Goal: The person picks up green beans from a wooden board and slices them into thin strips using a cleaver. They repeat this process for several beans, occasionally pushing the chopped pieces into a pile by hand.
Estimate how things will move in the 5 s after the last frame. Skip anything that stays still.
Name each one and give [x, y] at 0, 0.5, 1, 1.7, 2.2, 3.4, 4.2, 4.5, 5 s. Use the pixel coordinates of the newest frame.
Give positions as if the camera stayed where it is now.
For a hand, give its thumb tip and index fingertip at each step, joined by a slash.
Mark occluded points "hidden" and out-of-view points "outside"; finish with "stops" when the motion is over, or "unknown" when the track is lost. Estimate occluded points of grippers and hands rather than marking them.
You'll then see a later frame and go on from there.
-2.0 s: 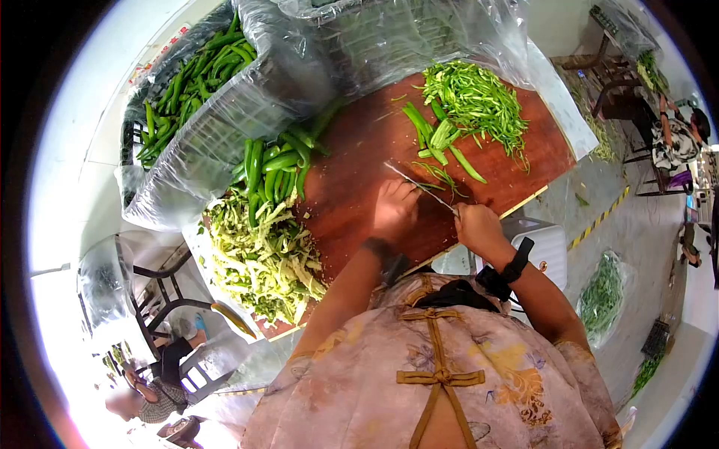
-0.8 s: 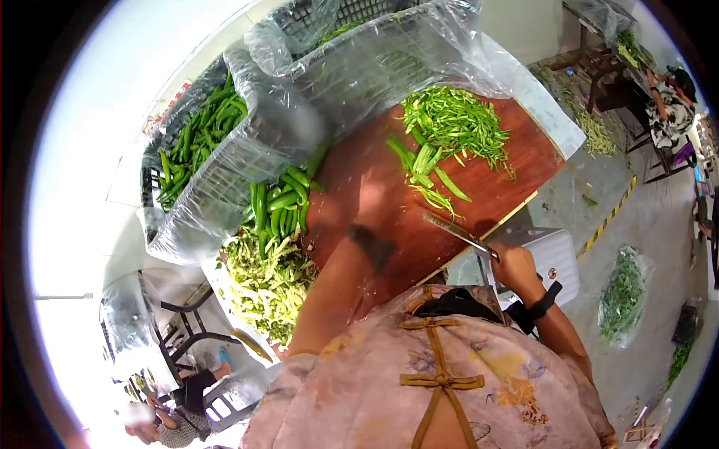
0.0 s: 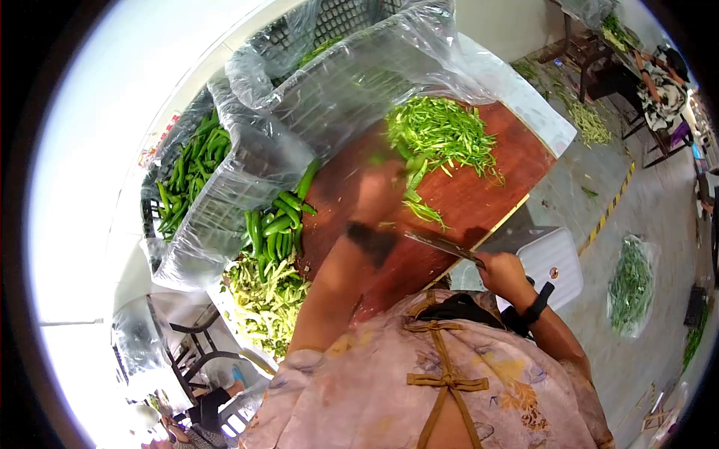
steel cleaver: [445, 246] [445, 204] [425, 226] [427, 228] [419, 230] [420, 225] [414, 214] [416, 225] [411, 208]
long slender green pod piece: [380, 162] [385, 229] [408, 234] [409, 225] [397, 222] [401, 218] stops
small bunch of thin green strips: [424, 211] [442, 193] stops
left hand: [404, 175]/[403, 170] [368, 233]/[369, 230] [393, 235]/[395, 228] [408, 242]/[410, 227] [413, 242]/[414, 232] [413, 236]/[416, 221] stops
right hand: [481, 265]/[482, 261] [464, 231]/[471, 228] [453, 251]/[458, 247] [454, 251]/[459, 247] [452, 251]/[456, 243] [453, 246]/[455, 238] [445, 233]/[449, 229] [449, 245]/[454, 240] [440, 228]/[445, 224]

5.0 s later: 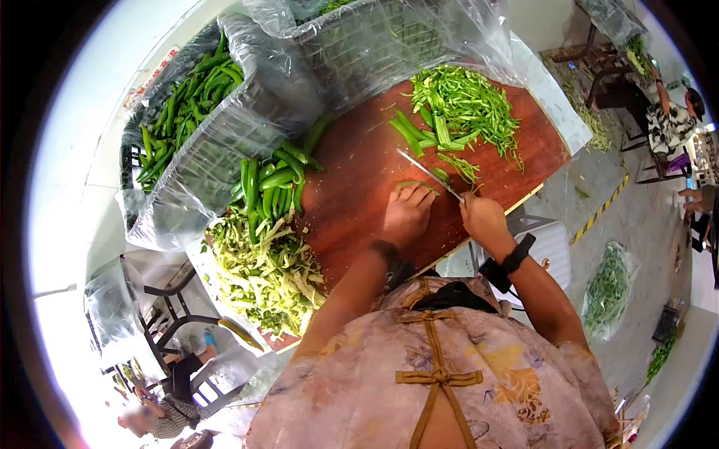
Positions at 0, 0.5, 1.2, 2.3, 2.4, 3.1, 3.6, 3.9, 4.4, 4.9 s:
steel cleaver: [433, 176] [431, 193] [432, 194] [437, 193] [437, 192] [431, 184] [423, 185] [432, 166] [439, 196] [429, 169]
right hand: [461, 202]/[466, 199] [463, 218]/[467, 216] [466, 221]/[470, 218] [468, 220]/[472, 214] [469, 220]/[472, 214] [463, 211]/[467, 209] [457, 209]/[461, 208] [459, 192]/[465, 192] [473, 223]/[477, 225] [458, 198]/[463, 197]

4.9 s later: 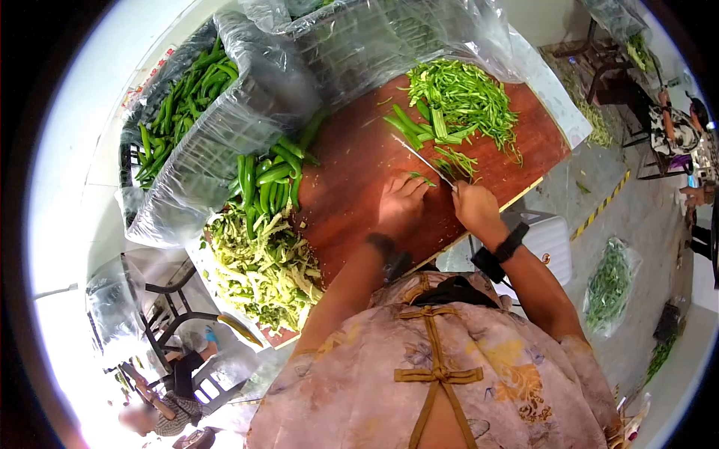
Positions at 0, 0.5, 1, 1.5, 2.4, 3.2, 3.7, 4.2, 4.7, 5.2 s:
steel cleaver: [426, 163] [433, 189] [430, 166] [432, 189] [432, 189] [421, 182] [412, 177] [423, 185] [404, 171] [426, 188]
right hand: [455, 191]/[460, 190] [466, 217]/[472, 217] [457, 192]/[463, 192] [471, 217]/[472, 218] [465, 218]/[470, 217] [455, 205]/[461, 205] [445, 199]/[451, 200] [457, 209]/[462, 208] [436, 192]/[443, 193] [460, 213]/[464, 210]

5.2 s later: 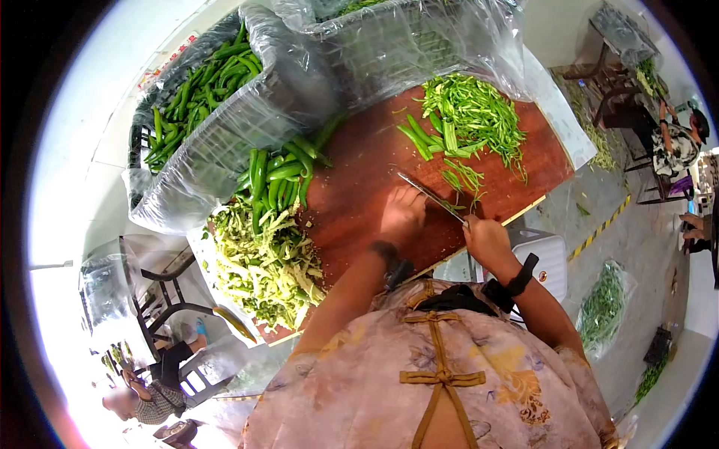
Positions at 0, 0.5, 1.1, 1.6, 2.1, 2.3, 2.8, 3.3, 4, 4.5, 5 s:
steel cleaver: [434, 198] [404, 170] [428, 195] [414, 164] [428, 194] [407, 178] [425, 190] [403, 172] [421, 190] [418, 176] [408, 177]
right hand: [464, 225]/[468, 222] [436, 195]/[443, 197] [464, 220]/[468, 223] [439, 193]/[447, 194] [460, 220]/[467, 220] [437, 203]/[445, 203] [453, 216]/[460, 216] [433, 199]/[440, 199] [451, 218]/[458, 218] [443, 204]/[451, 205] [436, 205]/[444, 204]

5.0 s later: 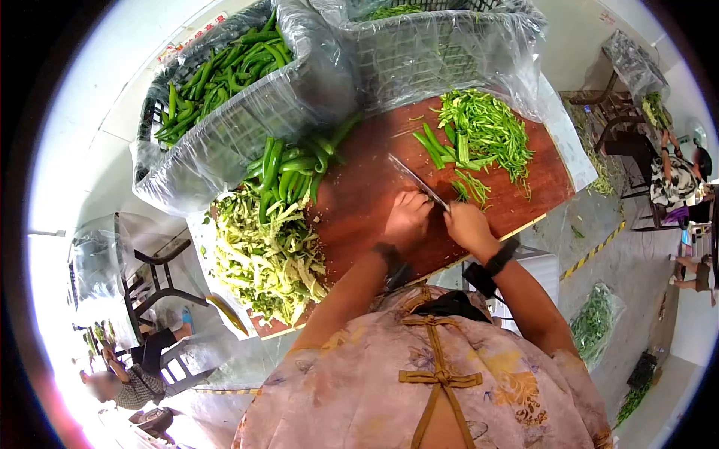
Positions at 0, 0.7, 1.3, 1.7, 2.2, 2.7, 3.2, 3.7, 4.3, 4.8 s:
steel cleaver: [421, 183] [424, 181] [435, 199] [429, 188] [434, 196] [451, 191] [481, 203] [489, 218] [492, 214] [502, 169]
bunch of split green pods: [447, 148] [447, 148] [447, 148] [447, 148] [447, 148] [447, 148] [447, 148] [444, 139] [436, 138] [422, 136]
small bunch of thin green strips: [472, 189] [472, 189] [472, 189] [472, 189] [472, 189] [472, 189] [480, 189] [486, 184] [488, 185] [504, 160]
left hand: [426, 213]/[432, 203] [424, 201]/[425, 196] [421, 197]/[420, 198] [418, 195]/[418, 192] [424, 198]/[422, 197] [423, 199]/[423, 196] [432, 164]/[429, 159] [462, 165]/[472, 152] [468, 161]/[470, 152] [414, 133]/[414, 123]
right hand: [445, 212]/[453, 212] [445, 213]/[452, 213] [461, 226]/[467, 228] [454, 217]/[459, 217] [460, 225]/[466, 224] [473, 221]/[477, 218] [508, 232]/[510, 228] [518, 241]/[517, 232] [520, 235]/[520, 223] [521, 193]/[524, 189]

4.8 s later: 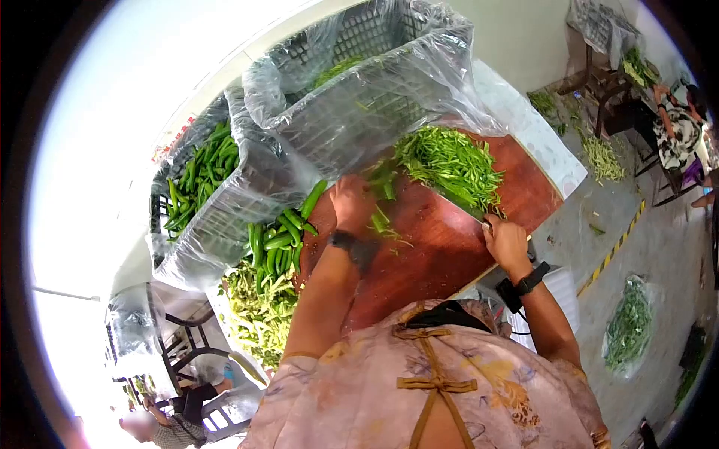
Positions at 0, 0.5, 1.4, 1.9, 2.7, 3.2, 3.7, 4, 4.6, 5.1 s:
steel cleaver: [461, 205] [424, 247] [445, 256] [442, 261] [431, 266] [429, 266] [414, 276] [413, 274] [411, 273] [403, 266]
short green pod piece: hidden hidden [389, 273] [401, 266] [393, 267] [383, 269] [380, 262] [384, 262] [377, 264] [377, 261]
left hand: [367, 193]/[366, 184] [344, 204]/[341, 198] [390, 274]/[395, 264] [393, 267]/[395, 263] [383, 264]/[385, 259] [397, 281]/[395, 264] stops
right hand: [486, 225]/[490, 220] [450, 258]/[456, 257] [464, 285]/[468, 276] [460, 291]/[465, 282] [454, 297]/[458, 289] [452, 296]/[457, 286] [442, 299]/[447, 292] [443, 298]/[449, 290] [440, 296]/[444, 288] [431, 289]/[436, 281]

